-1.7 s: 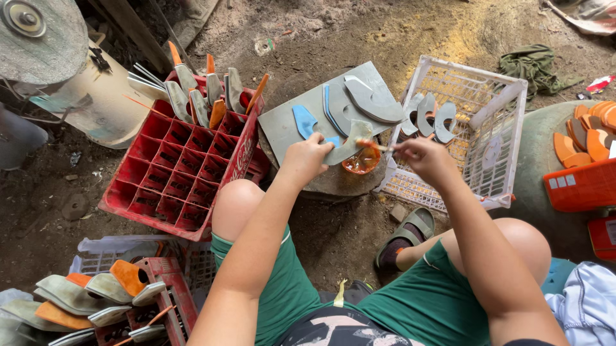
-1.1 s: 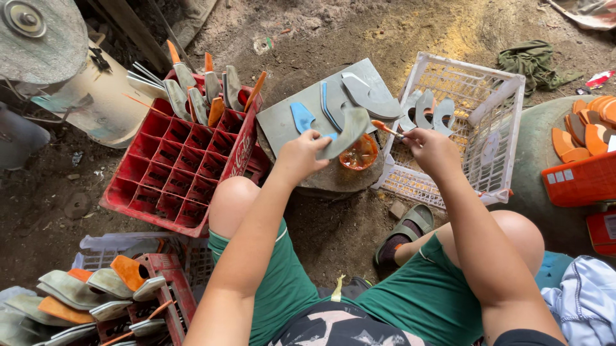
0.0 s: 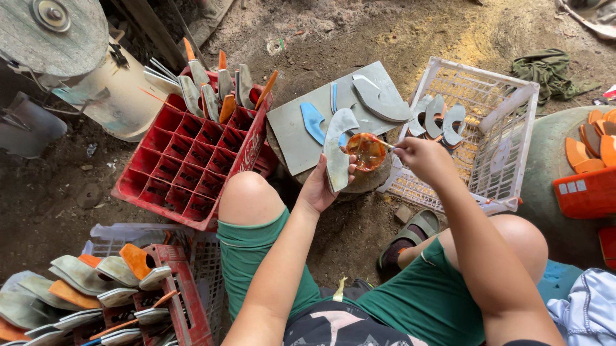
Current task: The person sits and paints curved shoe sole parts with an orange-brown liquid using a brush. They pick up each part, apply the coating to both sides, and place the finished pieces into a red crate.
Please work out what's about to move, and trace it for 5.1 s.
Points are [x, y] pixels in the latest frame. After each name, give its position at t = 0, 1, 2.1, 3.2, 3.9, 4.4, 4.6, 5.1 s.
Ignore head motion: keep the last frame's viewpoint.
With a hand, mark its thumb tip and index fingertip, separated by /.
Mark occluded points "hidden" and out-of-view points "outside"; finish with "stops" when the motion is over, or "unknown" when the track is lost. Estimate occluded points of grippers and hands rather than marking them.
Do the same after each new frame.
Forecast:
grey curved sole part: [335, 146] [353, 154] [349, 152] [350, 153] [347, 152] [342, 150] [320, 127] [200, 120]
small brush with orange-stained tip: [387, 146] [369, 155] [380, 139] [376, 150] [380, 148] [392, 134] [380, 153] [363, 166]
left hand: [320, 154]/[344, 150] [342, 152]/[360, 155] [340, 157]/[358, 155] [332, 157]/[356, 158] [332, 157]/[354, 156] [326, 156]/[349, 156] [312, 146]/[321, 143] [163, 124]/[168, 114]
right hand: [395, 153]/[398, 151] [382, 161]/[383, 155] [386, 153]/[388, 151] [389, 159]/[388, 152] [383, 155]/[384, 152] [392, 146]/[390, 145] [386, 158]/[386, 146] [377, 156]/[390, 138]

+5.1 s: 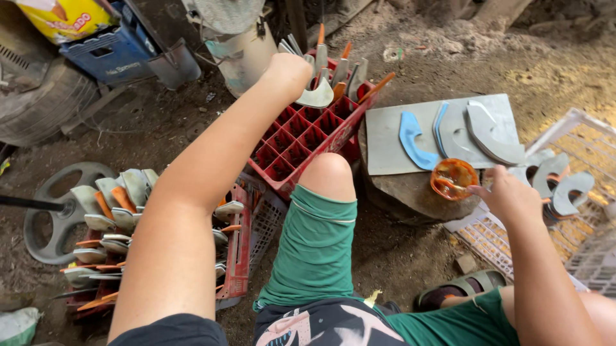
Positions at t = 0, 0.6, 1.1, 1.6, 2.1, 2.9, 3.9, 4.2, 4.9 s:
grey curved sole part: [316, 96] hidden hidden [347, 115] [350, 107] [355, 94] [349, 97] stops
blue curved sole part: [410, 141] [410, 141] [410, 141] [410, 141] [410, 141] [410, 141] [442, 125] [433, 142] [427, 145]
small brush with orange-stained tip: [462, 188] [499, 164] [499, 164] [499, 164] [499, 164] [499, 164] [499, 164] [499, 164] [479, 178]
left hand: [287, 90]/[293, 83] [346, 95]/[348, 90] [349, 105]/[351, 98] [350, 100]/[350, 97] [356, 105]/[357, 105] [352, 111]/[354, 109] [451, 146]/[449, 149] [451, 167]/[453, 171] [416, 164]/[419, 168]
right hand: [469, 189]/[491, 176] [491, 176]/[503, 167] [488, 171]/[499, 165] [486, 172]/[493, 165] [485, 173]/[493, 167] [435, 166]/[438, 160] [468, 144]/[454, 147] [456, 177]/[453, 165] [484, 193]/[486, 192]

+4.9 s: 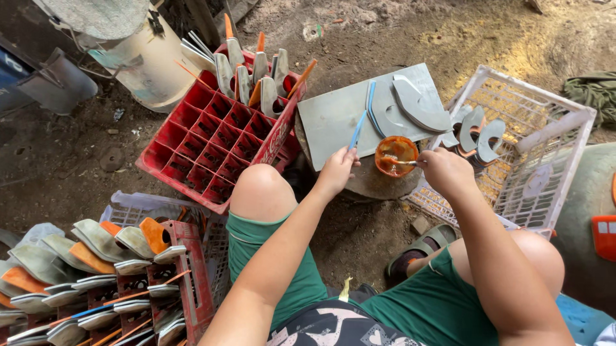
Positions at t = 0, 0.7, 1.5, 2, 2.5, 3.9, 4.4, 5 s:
blue curved sole part: [357, 132] [385, 140] [372, 136] [379, 141] [379, 142] [385, 137] [389, 137] [390, 144]
small brush with orange-stained tip: [406, 162] [416, 160] [401, 170] [408, 149] [399, 162] [429, 142] [437, 148] [438, 138]
left hand: [352, 152]/[357, 154] [377, 161]/[380, 156] [365, 156]/[367, 151] [361, 150]/[375, 158] [360, 149]/[373, 158] [362, 147]/[377, 158] [366, 146]/[380, 155] [366, 149]/[378, 161]
right hand: [419, 165]/[421, 163] [421, 166]/[428, 164] [410, 177]/[415, 172] [417, 164]/[419, 156] [409, 165]/[411, 161] [422, 158]/[425, 152] [426, 159]/[427, 154] [426, 154]/[429, 149]

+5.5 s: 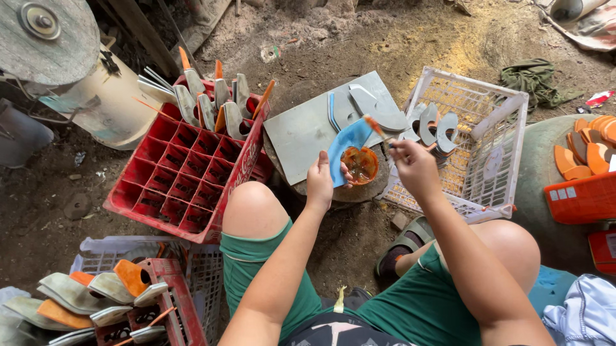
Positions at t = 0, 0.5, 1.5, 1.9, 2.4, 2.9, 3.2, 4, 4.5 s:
blue curved sole part: [345, 145] [345, 147] [339, 142] [335, 126] [344, 144] [348, 141] [347, 138] [352, 152] [351, 154]
small brush with orange-stained tip: [385, 138] [381, 141] [381, 141] [372, 171] [370, 160] [369, 161] [365, 164] [362, 160] [375, 148]
left hand: [322, 152]/[339, 163] [322, 152]/[340, 162] [313, 145]/[337, 153] [335, 157]/[333, 149] [328, 176]/[325, 152] [337, 168]/[332, 152] [336, 168]/[332, 152] [338, 176]/[338, 159] [338, 179]/[337, 159]
right hand: [396, 150]/[397, 145] [380, 157]/[381, 151] [391, 154]/[389, 149] [381, 176]/[382, 170] [383, 163]/[382, 164] [384, 167]/[384, 158] [382, 165]/[383, 160] [378, 163]/[378, 159] [387, 157]/[387, 155]

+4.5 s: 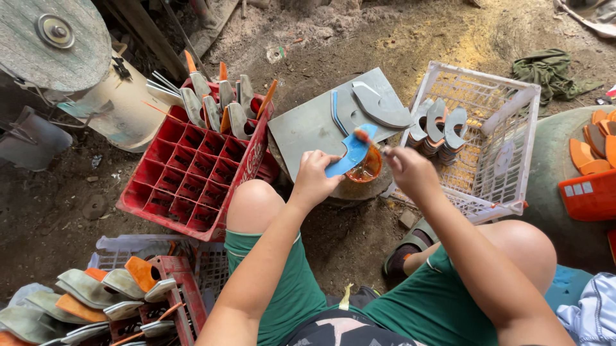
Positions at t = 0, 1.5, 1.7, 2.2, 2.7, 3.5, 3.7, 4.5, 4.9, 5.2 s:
blue curved sole part: [353, 152] [351, 149] [355, 148] [358, 149] [354, 148] [344, 140] [343, 134] [353, 126] [373, 149] [346, 141]
small brush with orange-stained tip: [377, 146] [375, 152] [389, 140] [369, 152] [374, 153] [372, 147] [367, 161] [408, 115] [403, 114] [393, 134]
left hand: [341, 177]/[339, 158] [343, 175]/[339, 157] [341, 176]/[340, 158] [343, 178]/[343, 157] [344, 176]/[341, 157] [338, 169]/[332, 150] [338, 168]/[322, 139] [368, 168]/[376, 162] [341, 171]/[354, 144] [327, 169]/[328, 153]
right hand: [390, 154]/[390, 152] [389, 161]/[389, 155] [391, 159]/[393, 154] [380, 162]/[381, 156] [391, 158]/[393, 155] [381, 162]/[382, 157] [374, 170]/[374, 166] [391, 138]/[390, 147] [395, 135]/[396, 146] [397, 147]/[401, 144]

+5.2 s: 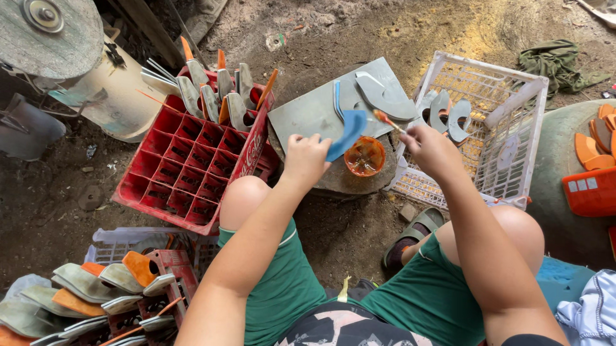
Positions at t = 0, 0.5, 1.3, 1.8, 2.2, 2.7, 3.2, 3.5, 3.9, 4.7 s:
blue curved sole part: [348, 135] [356, 141] [374, 140] [367, 136] [369, 134] [377, 136] [382, 145] [379, 145] [377, 144] [366, 141]
small brush with orange-stained tip: [397, 128] [379, 159] [384, 160] [398, 155] [382, 159] [406, 138] [404, 140] [410, 139] [411, 139] [384, 164]
left hand: [328, 163]/[329, 147] [337, 170]/[335, 159] [355, 167]/[353, 155] [351, 164]/[347, 151] [351, 165]/[349, 150] [351, 162]/[356, 145] [350, 166]/[359, 150] [350, 166]/[358, 149] [349, 166]/[357, 148] [343, 167]/[347, 153]
right hand: [400, 142]/[404, 138] [384, 164]/[389, 161] [392, 164]/[394, 159] [413, 160]/[416, 159] [399, 163]/[396, 157] [412, 154]/[409, 149] [415, 153]/[411, 148] [418, 153]/[415, 147] [426, 149]/[422, 141] [401, 170]/[398, 163]

